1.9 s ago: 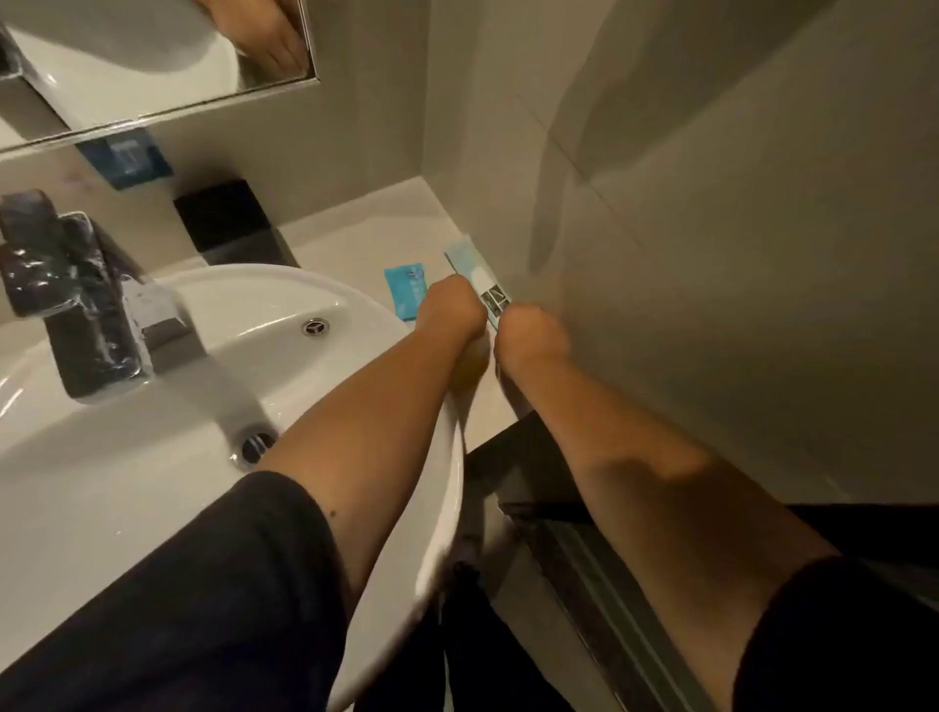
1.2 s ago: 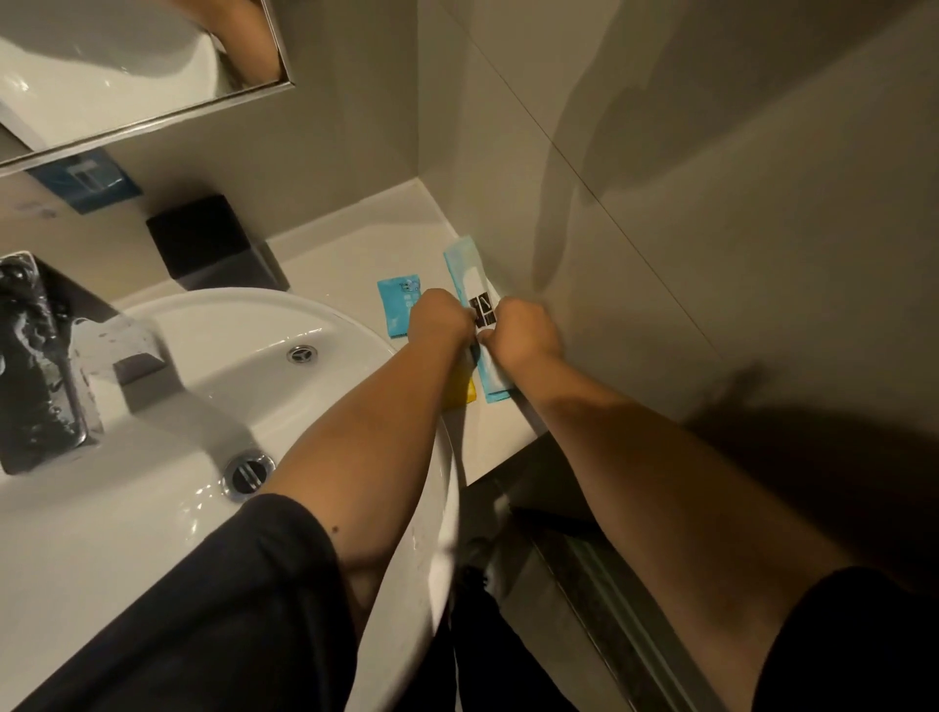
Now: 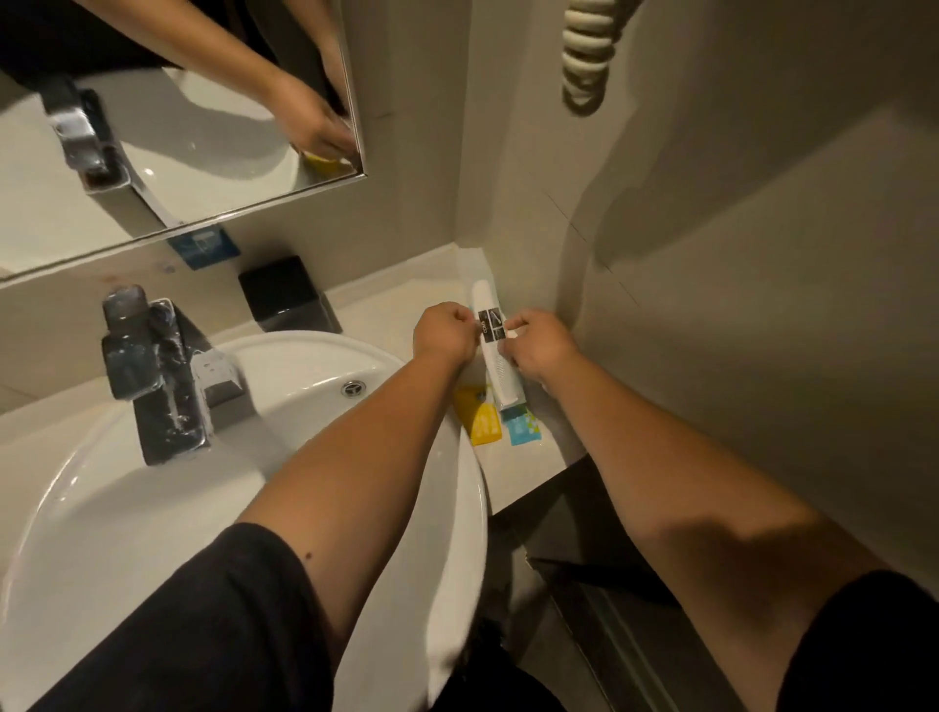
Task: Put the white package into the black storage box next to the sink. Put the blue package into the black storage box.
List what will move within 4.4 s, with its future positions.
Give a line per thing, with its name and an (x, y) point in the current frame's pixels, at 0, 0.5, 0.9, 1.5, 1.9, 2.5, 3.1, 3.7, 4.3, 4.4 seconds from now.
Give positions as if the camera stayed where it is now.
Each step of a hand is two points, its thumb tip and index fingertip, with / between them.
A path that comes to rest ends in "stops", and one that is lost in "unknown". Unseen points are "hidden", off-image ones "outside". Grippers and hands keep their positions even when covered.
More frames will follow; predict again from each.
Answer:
white package with black label: (493, 329) (342, 259) (240, 215) (251, 236) (268, 263) (281, 278) stops
long blue package with yellow dots: (521, 427) (521, 427) (521, 427) (521, 427) (521, 427) (521, 427) (521, 427) (521, 427) (514, 374) (513, 373)
left hand: (476, 325)/(482, 330) (321, 257)/(329, 258) (214, 224)/(225, 222) (222, 243)/(237, 246) (243, 273)/(257, 279) (252, 279)/(263, 285) (291, 293)/(281, 294) (446, 339)/(433, 332) (501, 361)/(487, 362) (500, 369)/(486, 367)
right hand: (498, 347)/(499, 336) (353, 276)/(355, 286) (255, 235)/(263, 237) (263, 247)/(270, 257) (279, 274)/(289, 290) (301, 276)/(305, 282) (351, 275)/(360, 267) (489, 347)/(502, 329) (519, 385)/(531, 387) (517, 385)/(523, 385)

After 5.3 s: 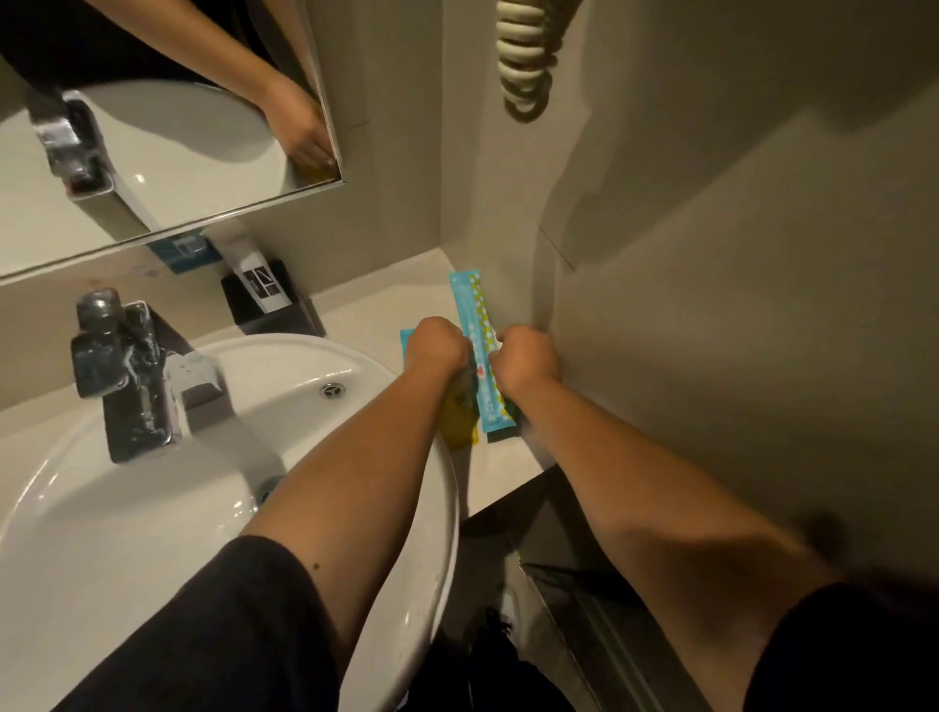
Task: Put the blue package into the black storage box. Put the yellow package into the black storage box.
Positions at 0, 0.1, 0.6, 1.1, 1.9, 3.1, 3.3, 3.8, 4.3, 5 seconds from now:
long blue package with yellow dots: (483, 352) (471, 341) (315, 272) (214, 206) (246, 257) stops
small yellow packet: (459, 420) (459, 420) (459, 420) (459, 420) (459, 420) (459, 420) (459, 420) (457, 417) (417, 349) (417, 349)
left hand: (461, 346)/(462, 350) (452, 336)/(456, 338) (303, 272)/(306, 277) (195, 223)/(206, 227) (238, 281)/(246, 286) (277, 330)/(261, 322) (305, 357)/(284, 326) (320, 379)/(294, 344) stops
right hand: (495, 358)/(498, 346) (486, 351)/(485, 348) (353, 288)/(355, 297) (248, 227)/(254, 238) (280, 282)/(282, 293) (328, 276)/(331, 269) (389, 306)/(391, 304) (452, 404)/(473, 395) (411, 339)/(419, 333) (415, 336)/(422, 324)

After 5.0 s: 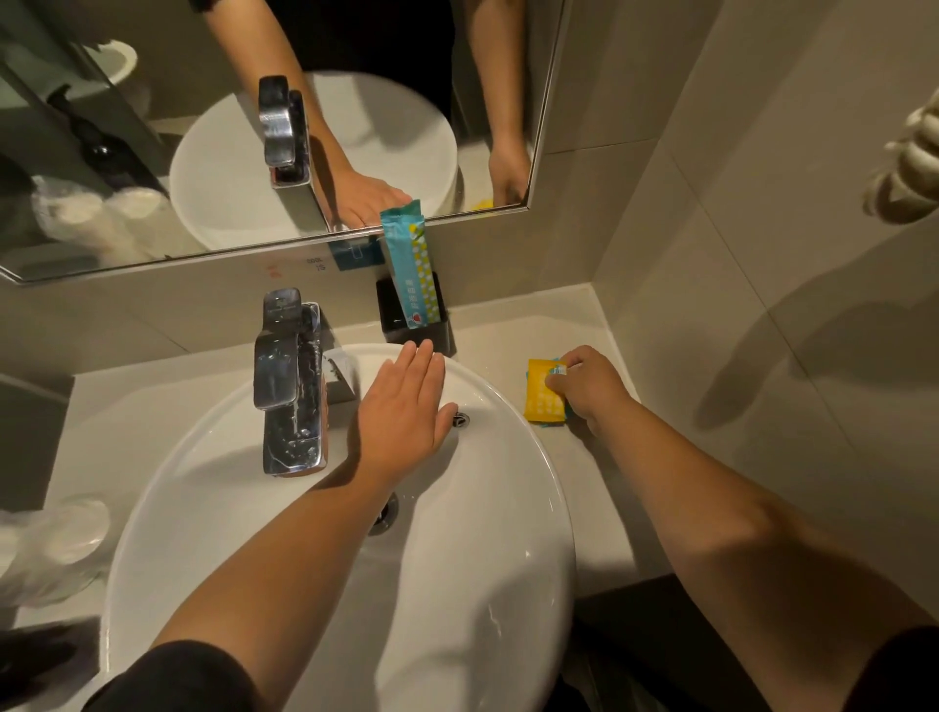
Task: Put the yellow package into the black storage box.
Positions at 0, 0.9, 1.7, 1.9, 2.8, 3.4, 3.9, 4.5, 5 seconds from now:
small yellow packet: (546, 391) (412, 287) (404, 310) (406, 316) hidden hidden hidden hidden hidden
small blue sachet: hidden hidden (382, 304) (392, 309) (403, 324) (400, 323) (400, 323) hidden hidden
left hand: (451, 400)/(429, 361) (450, 401)/(429, 365) (450, 399)/(431, 361) (450, 400)/(429, 361) (449, 399)/(429, 362) (449, 401)/(431, 365) (451, 415)/(428, 361) (432, 555)/(398, 490) outside
right hand: (548, 377)/(560, 368) (417, 276)/(415, 263) (414, 305)/(414, 293) (417, 316)/(418, 296) (430, 329)/(419, 314) (459, 324)/(445, 308) (517, 404)/(524, 359) (478, 557)/(494, 472) outside/(330, 656)

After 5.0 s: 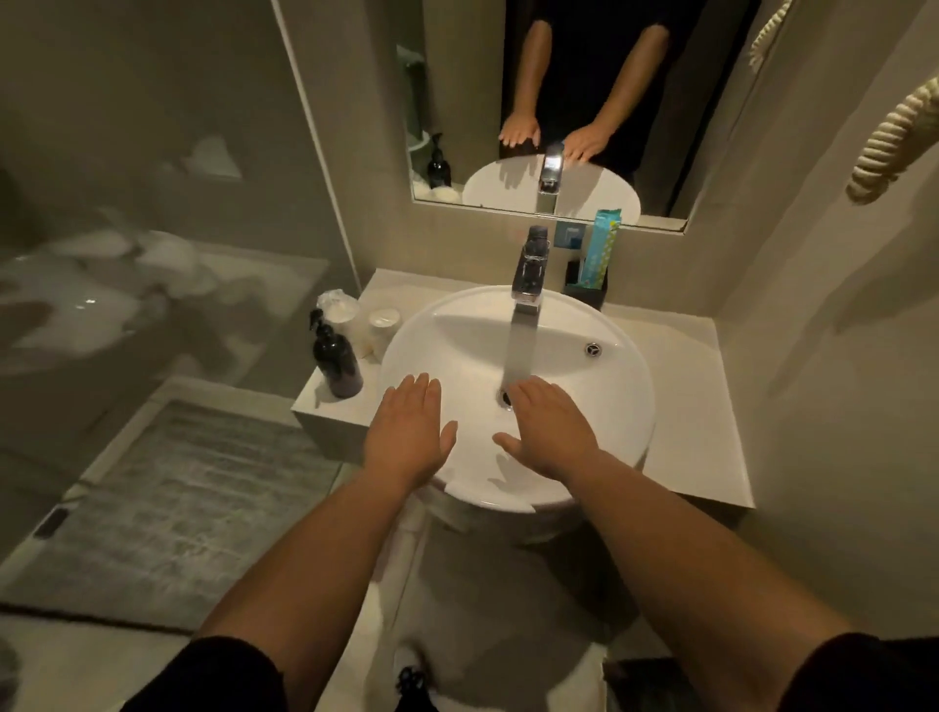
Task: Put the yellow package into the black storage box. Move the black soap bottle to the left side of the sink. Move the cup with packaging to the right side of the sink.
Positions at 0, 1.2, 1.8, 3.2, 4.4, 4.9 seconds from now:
black pump soap bottle: (336, 360) (337, 352) (324, 305) (444, 255) stops
left hand: (456, 419)/(433, 379) (335, 365)/(314, 338) (316, 317)/(302, 279) (436, 264)/(438, 244) (420, 260)/(410, 241) (373, 299)/(357, 292)
right hand: (492, 435)/(506, 390) (342, 371)/(336, 336) (326, 325)/(331, 283) (439, 270)/(447, 250) (436, 256)/(456, 236) (408, 303)/(418, 285)

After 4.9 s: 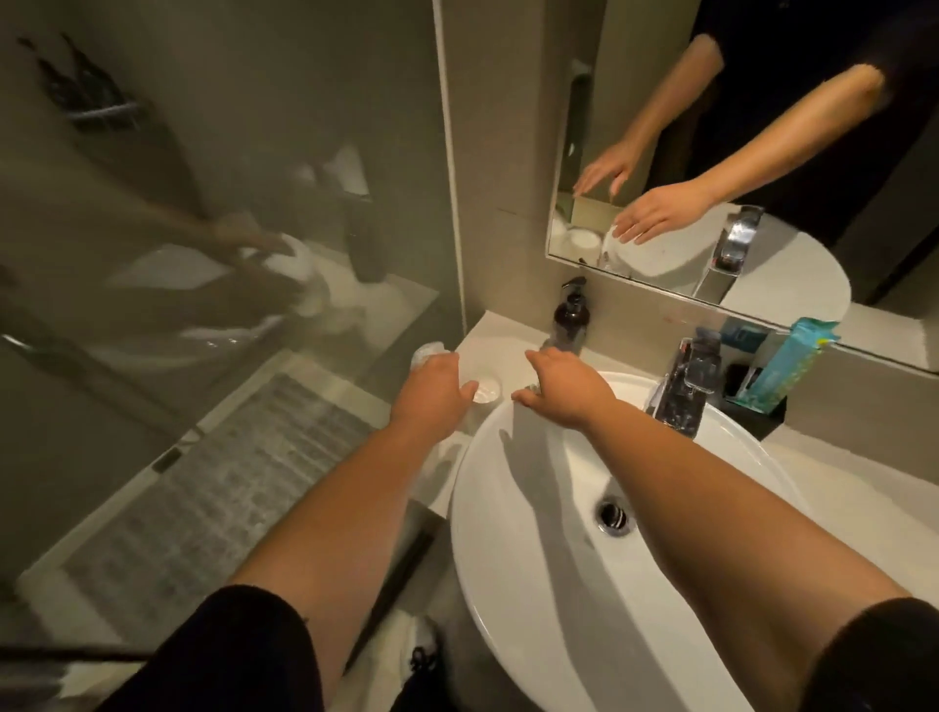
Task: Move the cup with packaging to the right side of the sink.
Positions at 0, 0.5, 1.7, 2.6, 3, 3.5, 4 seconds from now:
plastic-wrapped white cup: (483, 396) (480, 394) (541, 409) (864, 462) (839, 430) (826, 432) (822, 429)
left hand: (473, 379)/(457, 363) (463, 413)/(451, 406) (529, 423)/(522, 402) (851, 469)/(856, 450) (834, 441)/(821, 429) (817, 439)/(804, 436) (797, 451)/(792, 436)
right hand: (512, 392)/(529, 366) (486, 409)/(502, 381) (540, 436)/(549, 394) (874, 495)/(888, 452) (842, 454)/(859, 417) (823, 454)/(835, 420) (814, 451)/(837, 421)

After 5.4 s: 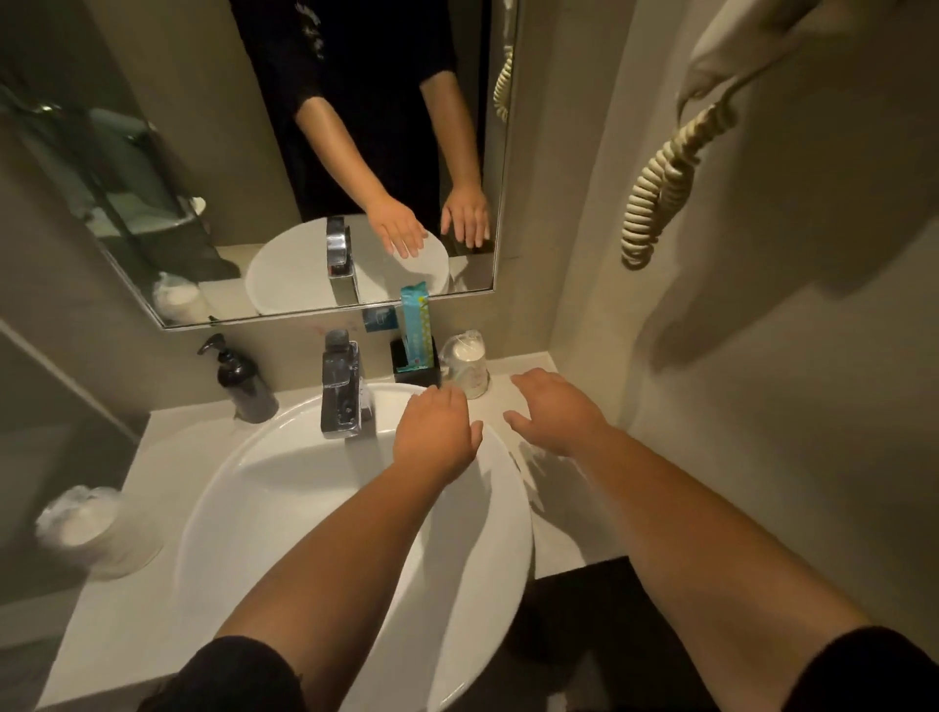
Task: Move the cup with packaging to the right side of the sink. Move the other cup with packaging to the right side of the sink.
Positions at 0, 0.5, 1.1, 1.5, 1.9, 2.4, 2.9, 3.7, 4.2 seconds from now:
plastic-wrapped white cup: (94, 530) (94, 530) (94, 530) (107, 521) (131, 520) (111, 508) (158, 481) (480, 444) (517, 387)
left hand: (479, 417)/(458, 400) (337, 549)/(307, 536) outside (42, 557)/(14, 537) (100, 550)/(81, 533) (73, 543)/(56, 519) (110, 525)/(104, 496) (469, 465)/(457, 434) (504, 397)/(496, 380)
right hand: (506, 412)/(514, 376) (388, 532)/(384, 490) (80, 587)/(94, 540) (92, 546)/(105, 486) (94, 563)/(130, 514) (86, 547)/(104, 504) (136, 525)/(145, 476) (489, 480)/(489, 437) (522, 409)/(528, 375)

